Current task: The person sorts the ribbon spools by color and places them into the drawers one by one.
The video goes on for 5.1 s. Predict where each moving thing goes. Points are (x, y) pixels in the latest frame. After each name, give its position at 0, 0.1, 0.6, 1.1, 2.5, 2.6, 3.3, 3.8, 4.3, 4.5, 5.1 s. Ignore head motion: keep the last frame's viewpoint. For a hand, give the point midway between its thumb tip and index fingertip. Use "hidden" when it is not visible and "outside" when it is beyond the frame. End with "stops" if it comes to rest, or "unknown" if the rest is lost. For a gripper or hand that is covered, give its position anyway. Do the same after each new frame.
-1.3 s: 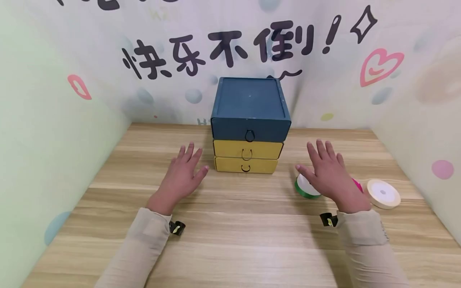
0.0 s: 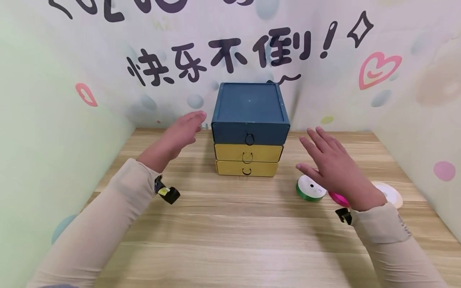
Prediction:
left hand: (204, 115) (204, 112) (213, 104) (217, 97) (223, 99) stops
right hand: (299, 153) (298, 155) (290, 159) (279, 160) (265, 141) (265, 141) (248, 146) (241, 144) (240, 146) (239, 148) (240, 153)

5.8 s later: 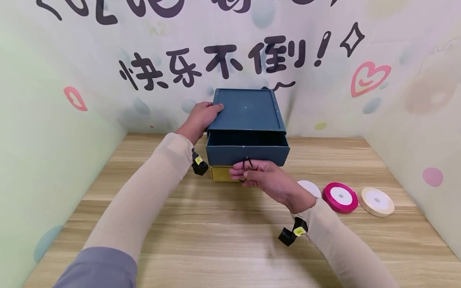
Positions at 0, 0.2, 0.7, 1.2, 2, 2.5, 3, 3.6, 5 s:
blue drawer with loop handle: (248, 150) (248, 151) (249, 155) (249, 160) (250, 167) (250, 172) (253, 175) (251, 177) (249, 180)
right hand: (237, 171) (237, 173) (238, 179) (238, 186) (238, 200) (239, 211) (241, 216) (241, 220) (245, 234)

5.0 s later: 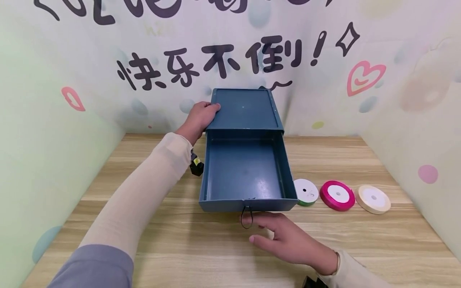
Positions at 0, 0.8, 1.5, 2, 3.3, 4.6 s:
right hand: (243, 231) (249, 250) (258, 259) (281, 233) (349, 168) (361, 190)

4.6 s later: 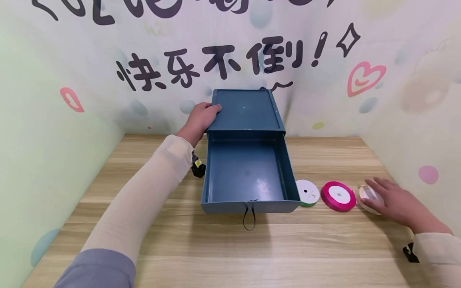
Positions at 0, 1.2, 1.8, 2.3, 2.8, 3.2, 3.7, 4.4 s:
cream ribbon spool: (374, 199) (374, 198) (375, 194) (374, 188) (370, 179) (367, 169) (362, 154) (337, 140)
right hand: (362, 191) (359, 195) (361, 193) (358, 187) (352, 178) (349, 168) (344, 153) (320, 143)

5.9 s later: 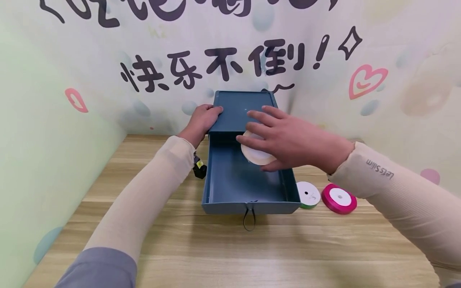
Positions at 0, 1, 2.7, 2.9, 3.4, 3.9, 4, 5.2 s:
cream ribbon spool: (259, 147) (247, 164) (245, 170) stops
right hand: (250, 156) (237, 171) (236, 176) (236, 175) (234, 174) (236, 177) (236, 181) (224, 199)

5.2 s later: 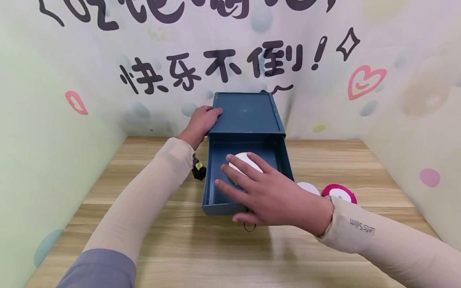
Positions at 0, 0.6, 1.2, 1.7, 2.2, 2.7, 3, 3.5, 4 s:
blue drawer with loop handle: (249, 181) (248, 178) (248, 176) (247, 170) (246, 163) (245, 156) (245, 152) (244, 149) (244, 146)

